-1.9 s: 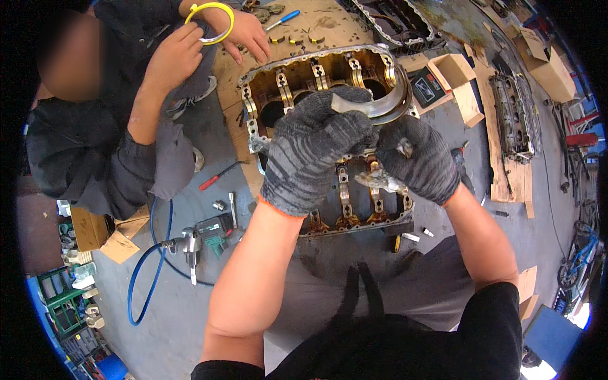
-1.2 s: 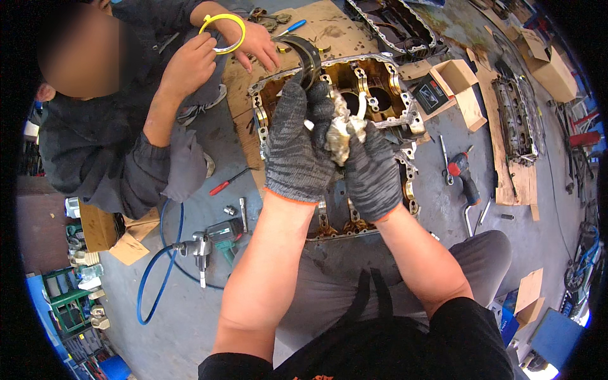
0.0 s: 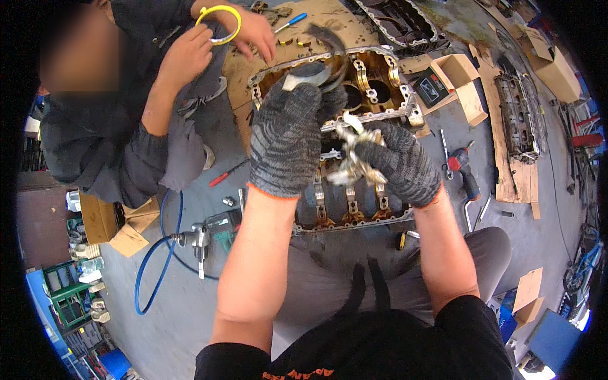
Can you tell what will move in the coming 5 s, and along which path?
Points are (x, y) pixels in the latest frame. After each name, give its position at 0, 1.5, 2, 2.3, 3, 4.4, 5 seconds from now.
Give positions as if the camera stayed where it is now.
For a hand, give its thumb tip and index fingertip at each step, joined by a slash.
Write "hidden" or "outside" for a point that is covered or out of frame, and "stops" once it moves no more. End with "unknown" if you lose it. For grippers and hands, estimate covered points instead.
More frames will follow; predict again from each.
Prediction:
stack of curved metal bearing shells: (321, 68) (374, 91) (369, 127) (370, 126) (282, 89) (315, 73) (279, 76)
crumpled oily white rag: (355, 154) (454, 110) (405, 154) (409, 159) (382, 72) (383, 144) (344, 113)
flat half-ring thrust washer: hidden hidden hidden hidden (354, 55) (334, 118) (318, 102)
left hand: (305, 89)/(318, 69) (345, 112)/(341, 90) (355, 127)/(355, 95) (348, 125)/(350, 103) (284, 96)/(278, 90) (305, 70)/(302, 52) (279, 77)/(268, 72)
right hand: (359, 159)/(348, 143) (445, 108)/(444, 82) (395, 146)/(385, 126) (405, 140)/(390, 126) (369, 76)/(384, 55) (373, 132)/(357, 120) (355, 114)/(353, 96)

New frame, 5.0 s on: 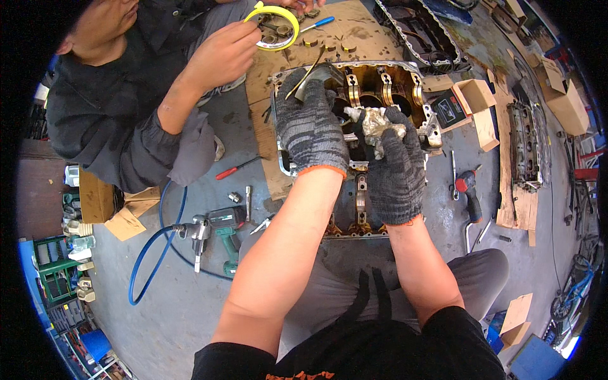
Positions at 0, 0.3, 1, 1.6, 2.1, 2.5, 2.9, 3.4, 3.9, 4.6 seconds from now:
stack of curved metal bearing shells: (316, 79) (324, 75) (318, 76) (308, 84) (327, 81) (316, 79) (327, 88) (322, 79) (302, 67) (385, 134)
crumpled oily white rag: (377, 127) (377, 127) (372, 135) (357, 138) (387, 134) (381, 127) (363, 145) (372, 161) (354, 215) (419, 154)
flat half-ring thrust washer: (352, 112) hidden hidden hidden hidden (380, 105) (361, 110) (352, 123) (358, 150) hidden
left hand: (316, 80)/(304, 73) (323, 80)/(312, 69) (317, 80)/(311, 73) (316, 95)/(312, 92) (329, 83)/(312, 69) (315, 85)/(301, 72) (323, 92)/(311, 76) (328, 83)/(327, 73) (318, 75)/(317, 68) (381, 132)/(380, 124)
right hand: (389, 130)/(387, 112) (379, 132)/(382, 114) (369, 135)/(370, 120) (353, 136)/(352, 133) (378, 141)/(376, 126) (379, 120)/(373, 117) (364, 135)/(356, 132) (365, 164)/(361, 149) (350, 209)/(347, 194) (416, 146)/(417, 134)

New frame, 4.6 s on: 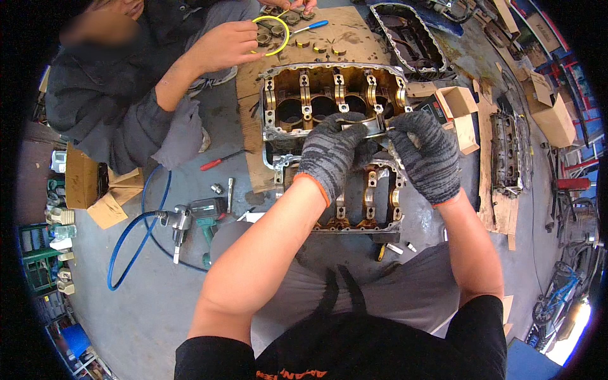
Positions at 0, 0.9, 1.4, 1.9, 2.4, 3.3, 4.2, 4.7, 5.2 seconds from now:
stack of curved metal bearing shells: (367, 126) (316, 118) (290, 106) (257, 93) (273, 97) (280, 105) (279, 100) (281, 97) (283, 96)
crumpled oily white rag: (397, 144) (342, 124) (311, 109) (307, 102) (313, 89) (315, 88) (315, 81) (319, 77) (321, 75)
left hand: (363, 125)/(362, 118) (305, 128)/(302, 107) (268, 122)/(276, 98) (290, 187)/(296, 175) (257, 109)/(252, 91) (271, 129)/(263, 97) (261, 101)/(255, 69) (304, 129)/(300, 132) (281, 121)/(279, 92)
right hand: (395, 137)/(396, 126) (329, 122)/(327, 105) (294, 104)/(284, 89) (286, 97)/(281, 85) (293, 88)/(289, 78) (306, 103)/(292, 87) (305, 102)/(295, 82) (310, 95)/(297, 74) (308, 101)/(300, 75)

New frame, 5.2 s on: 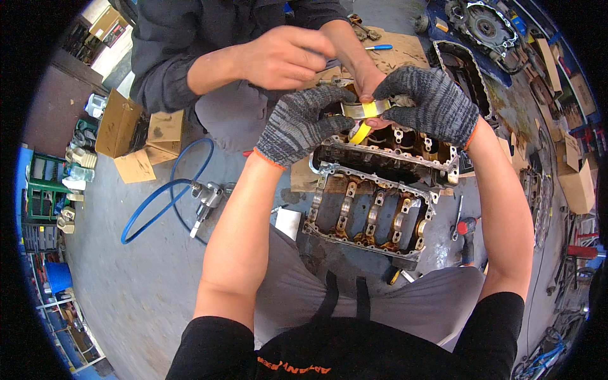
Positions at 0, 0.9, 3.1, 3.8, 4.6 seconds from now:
left hand: (360, 131)/(363, 104) (353, 76)/(374, 68) (345, 110)/(344, 86) (378, 132)/(389, 135) (362, 172)/(362, 154)
right hand: (385, 120)/(382, 96) (387, 112)/(381, 92) (379, 106)/(375, 84) (383, 107)/(379, 90) (385, 114)/(379, 97)

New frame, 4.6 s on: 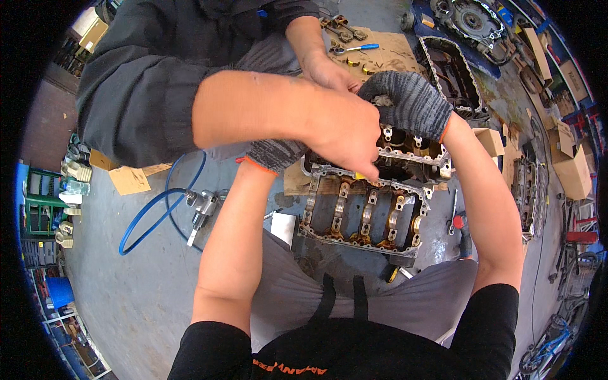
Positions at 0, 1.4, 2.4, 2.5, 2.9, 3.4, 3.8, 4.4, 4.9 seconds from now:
left hand: (351, 172)/(350, 154) (393, 138)/(394, 126) (385, 145)/(383, 121) (386, 147)/(382, 121) (386, 147)/(381, 121) (391, 142)/(382, 120) stops
right hand: (371, 113)/(364, 96) (507, 181)/(505, 165) (439, 185)/(444, 176) (439, 185)/(442, 178) (429, 140)/(423, 137) (404, 144)/(398, 148) (407, 144)/(400, 148) (421, 145)/(412, 149) (427, 147)/(416, 149)

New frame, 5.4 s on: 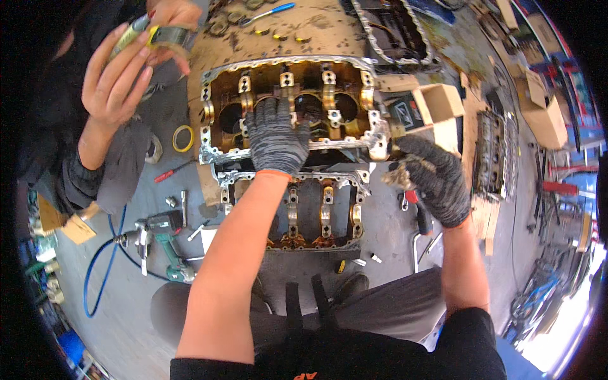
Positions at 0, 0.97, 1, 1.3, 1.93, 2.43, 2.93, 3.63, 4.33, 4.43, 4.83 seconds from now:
crumpled oily white rag: (399, 174) (396, 247) (401, 236) (361, 229) (363, 240) (358, 231) (407, 211) (375, 209) (347, 218) (346, 232) (397, 206)
single curved metal bearing shell: (395, 148) (346, 215) (345, 213) (353, 220) (370, 235) (384, 265) (372, 211) (379, 190) (356, 206) (352, 209) (337, 219)
left hand: (303, 123)/(284, 98) (342, 233)/(343, 224) (341, 232)/(341, 226) (344, 238)/(347, 217) (345, 246)/(347, 236) (360, 279)/(373, 273) (347, 240)/(352, 231) (358, 233)/(360, 221) (341, 228)/(346, 207) (343, 235)/(351, 221) (351, 226)/(354, 191)
right hand: (405, 166)/(398, 143) (403, 229)/(404, 213) (413, 222)/(416, 208) (365, 248)/(370, 224) (358, 251)/(359, 217) (365, 233)/(354, 220) (389, 222)/(389, 203) (371, 224)/(361, 210) (345, 249)/(340, 229) (341, 254)/(337, 233) (397, 212)/(393, 201)

